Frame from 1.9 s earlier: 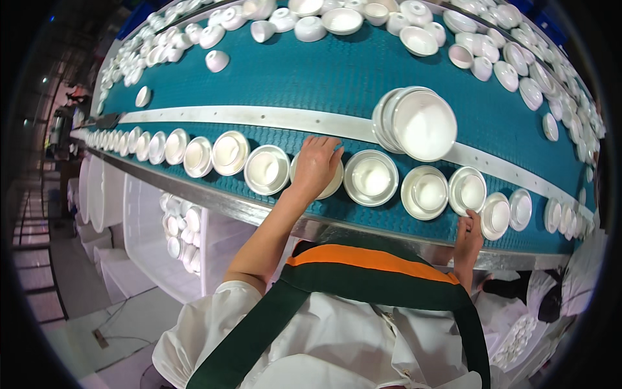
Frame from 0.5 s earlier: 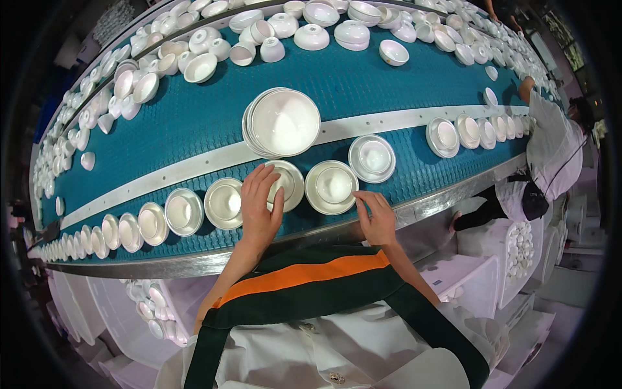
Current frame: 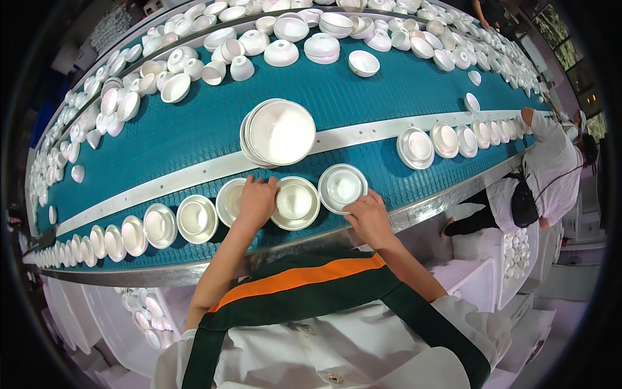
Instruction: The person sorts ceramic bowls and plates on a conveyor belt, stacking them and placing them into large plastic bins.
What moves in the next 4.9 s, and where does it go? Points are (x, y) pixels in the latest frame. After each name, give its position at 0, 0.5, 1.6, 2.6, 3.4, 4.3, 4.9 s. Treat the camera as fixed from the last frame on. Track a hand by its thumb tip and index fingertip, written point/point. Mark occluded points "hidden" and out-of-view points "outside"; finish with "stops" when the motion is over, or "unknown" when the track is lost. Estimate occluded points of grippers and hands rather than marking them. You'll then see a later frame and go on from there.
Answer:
stack of white bowls: (278, 132) (294, 130) (438, 104) stops
small white bowl: hidden hidden hidden hidden (399, 29) (420, 167) hidden
left hand: (275, 192)/(272, 189) (304, 180)/(299, 167) (390, 158)/(386, 143) (424, 158)/(422, 154) (430, 155)/(429, 145) (419, 176)/(401, 174) (401, 140)/(392, 135)
right hand: (349, 214)/(349, 208) (340, 121)/(340, 103) (422, 127)/(420, 124) (448, 85)/(446, 81) (410, 32)/(409, 33) (430, 152)/(418, 150) (495, 129)/(491, 124)

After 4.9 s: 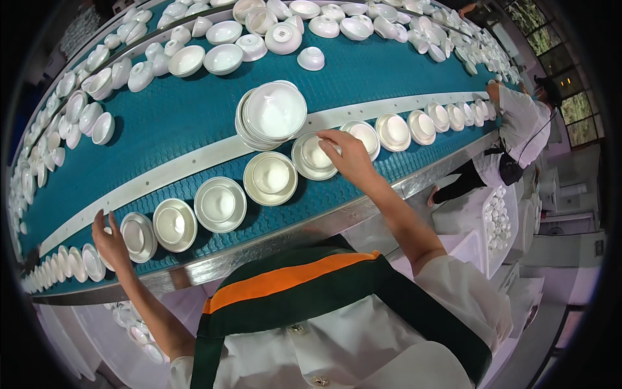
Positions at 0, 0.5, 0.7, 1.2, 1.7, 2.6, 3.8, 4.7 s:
left hand: (112, 217)/(106, 213) (287, 159)/(279, 159) (294, 160)/(283, 154) (387, 126)/(373, 119) (419, 119)/(406, 112) (446, 117)/(433, 108) (465, 114)/(458, 106) (480, 115)/(474, 106)
right hand: (317, 146)/(313, 136) (330, 127)/(328, 127) (346, 124)/(345, 125) (390, 111)/(388, 116) (418, 111)/(411, 114) (446, 106)/(442, 105) (470, 98)/(468, 101) (479, 97)/(479, 99)

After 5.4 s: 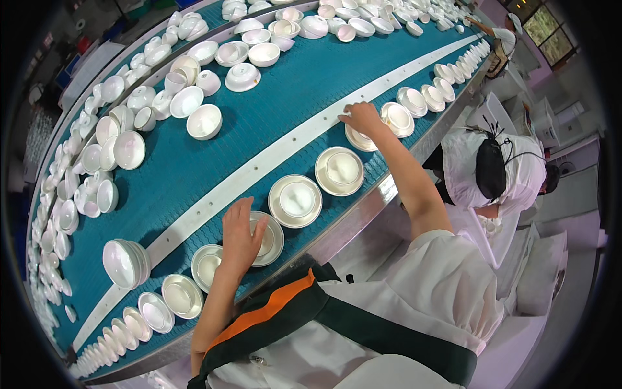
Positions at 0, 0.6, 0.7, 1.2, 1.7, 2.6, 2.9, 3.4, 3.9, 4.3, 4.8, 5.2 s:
stack of white bowls: (126, 264) (126, 264) (126, 264) (126, 264) (126, 264) (126, 264) (126, 264) (126, 264) (302, 120) (340, 93) (364, 92) (376, 86)
pinkish white bowl: (362, 27) (362, 27) (362, 27) (362, 27) (362, 27) (362, 27) (362, 27) (362, 27) (349, 27) (355, 77) (371, 82) (382, 76)
left hand: (263, 219)/(249, 199) (247, 207)/(238, 192) unknown
right hand: (339, 116)/(345, 115) (379, 99)/(387, 92) (382, 102)/(391, 96) (405, 86)/(411, 83) (422, 76)/(422, 76) (429, 81)/(429, 76) (440, 95)/(442, 84) (386, 48)/(384, 44) (354, 39)/(347, 37) (347, 74)/(336, 63) (380, 31)/(384, 34) (382, 34)/(388, 23)

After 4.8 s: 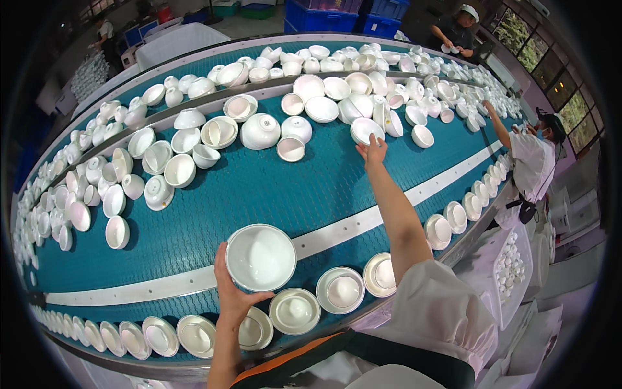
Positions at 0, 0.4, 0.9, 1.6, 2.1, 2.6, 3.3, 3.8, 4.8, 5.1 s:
stack of white bowls: (260, 259) (282, 257) (308, 240) (351, 210) (390, 191) (437, 226) outside outside (193, 369) outside
pinkish white bowl: (260, 257) (290, 244) hidden hidden hidden hidden hidden hidden hidden hidden
wide white bowl: (367, 132) (364, 127) (321, 109) (387, 192) (425, 175) (491, 218) outside outside hidden hidden
white ceramic bowl: (322, 109) (322, 109) (321, 112) (375, 197) (414, 179) (475, 234) outside hidden hidden hidden
left hand: (279, 294)/(226, 245) (309, 283)/(251, 244) unknown
right hand: (368, 132)/(376, 136) (369, 138)/(384, 121) (328, 112)/(332, 109) (369, 180)/(353, 171) (412, 173)/(395, 169) (410, 229)/(390, 227) outside outside (199, 356)/(190, 345) (231, 375)/(224, 365)

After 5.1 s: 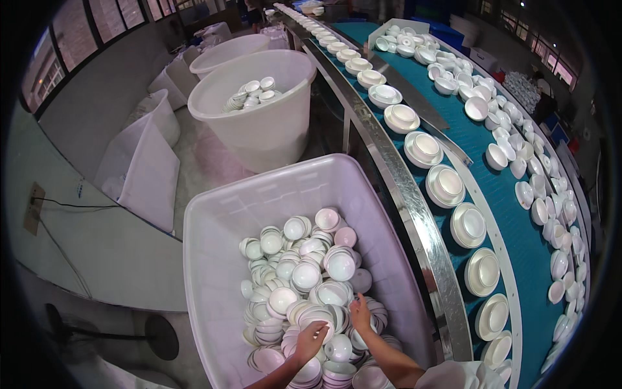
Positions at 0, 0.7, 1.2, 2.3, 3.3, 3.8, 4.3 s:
left hand: (329, 329)/(328, 324) outside outside unknown
right hand: (351, 304)/(359, 294) outside unknown

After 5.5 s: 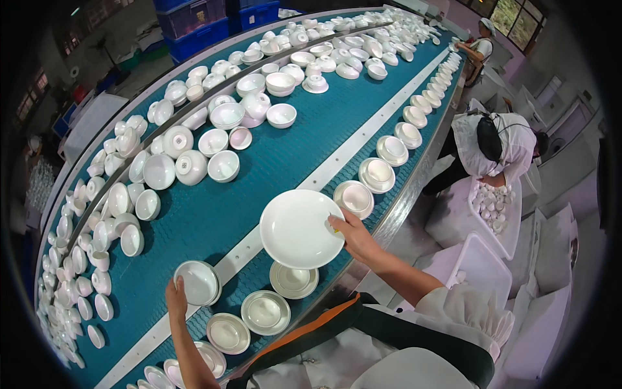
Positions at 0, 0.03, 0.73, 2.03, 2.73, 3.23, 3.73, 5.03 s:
round white bowl: (197, 284) (199, 283) (291, 186) (391, 109) (402, 94) (408, 86) (413, 85) (423, 68)
white plate with yellow motif: (302, 229) (309, 228) (403, 86) (433, 40) hidden hidden hidden hidden
deep white bowl: hidden hidden (379, 65) (379, 65) (387, 65) (411, 78) hidden hidden
shallow white bowl: hidden hidden hidden (377, 54) (377, 54) (365, 62) (412, 82) hidden
pale pink bowl: hidden hidden hidden (364, 51) (364, 51) (364, 51) (361, 59) (418, 61)
left hand: (181, 279)/(179, 276) (183, 279)/(183, 277) (280, 190)/(270, 184) (375, 99)/(373, 112) (392, 89)/(384, 96) (401, 84)/(393, 86) (406, 83)/(398, 84) (415, 59)/(404, 60)
right hand: (331, 217)/(324, 212) (335, 216)/(326, 212) (405, 94)/(400, 97) (390, 81)/(381, 84) (389, 59)/(378, 63) (369, 63)/(368, 65) (356, 57)/(354, 55) (446, 65)/(439, 68)

